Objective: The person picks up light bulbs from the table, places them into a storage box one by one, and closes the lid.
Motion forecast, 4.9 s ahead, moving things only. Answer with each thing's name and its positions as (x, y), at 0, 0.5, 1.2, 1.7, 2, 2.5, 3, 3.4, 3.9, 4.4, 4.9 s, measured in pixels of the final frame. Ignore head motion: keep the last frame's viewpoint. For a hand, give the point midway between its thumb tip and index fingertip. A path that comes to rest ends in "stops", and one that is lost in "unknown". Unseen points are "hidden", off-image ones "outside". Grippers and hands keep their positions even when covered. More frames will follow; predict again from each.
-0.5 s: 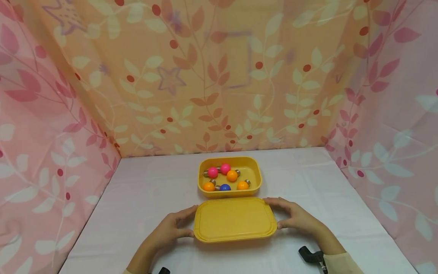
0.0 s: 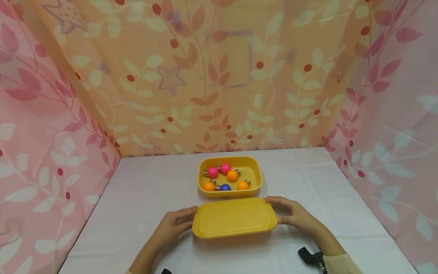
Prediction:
yellow plastic lid: (235, 218) (235, 215) (236, 216) (236, 212) (235, 207) (234, 194) (231, 185) (231, 180) (232, 174) stops
left hand: (196, 218) (197, 216) (197, 216) (196, 213) (196, 208) (196, 200) (196, 193) (196, 188) (197, 185) (196, 180) (198, 181)
right hand: (270, 211) (271, 207) (272, 208) (271, 207) (270, 203) (269, 195) (266, 189) (264, 187) (266, 181) stops

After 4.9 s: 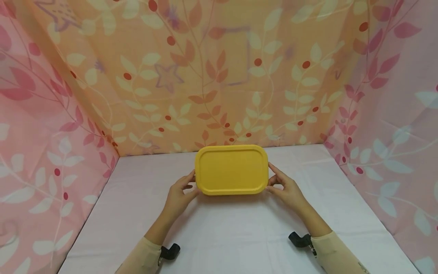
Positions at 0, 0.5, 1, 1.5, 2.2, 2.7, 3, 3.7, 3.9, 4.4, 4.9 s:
right hand: (268, 177) (265, 178) (264, 178) (262, 176) (259, 171) (258, 174) (258, 175) (258, 175) (258, 177) (260, 181) (262, 188)

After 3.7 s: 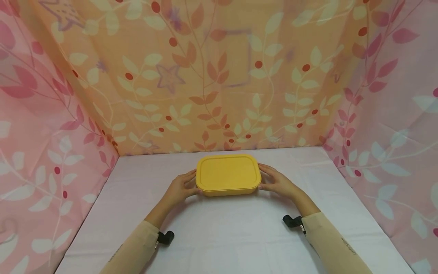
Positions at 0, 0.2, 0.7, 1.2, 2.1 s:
left hand: (198, 182) (198, 182) (196, 185) (196, 188) (195, 191)
right hand: (257, 176) (257, 178) (259, 182) (261, 189) (262, 189)

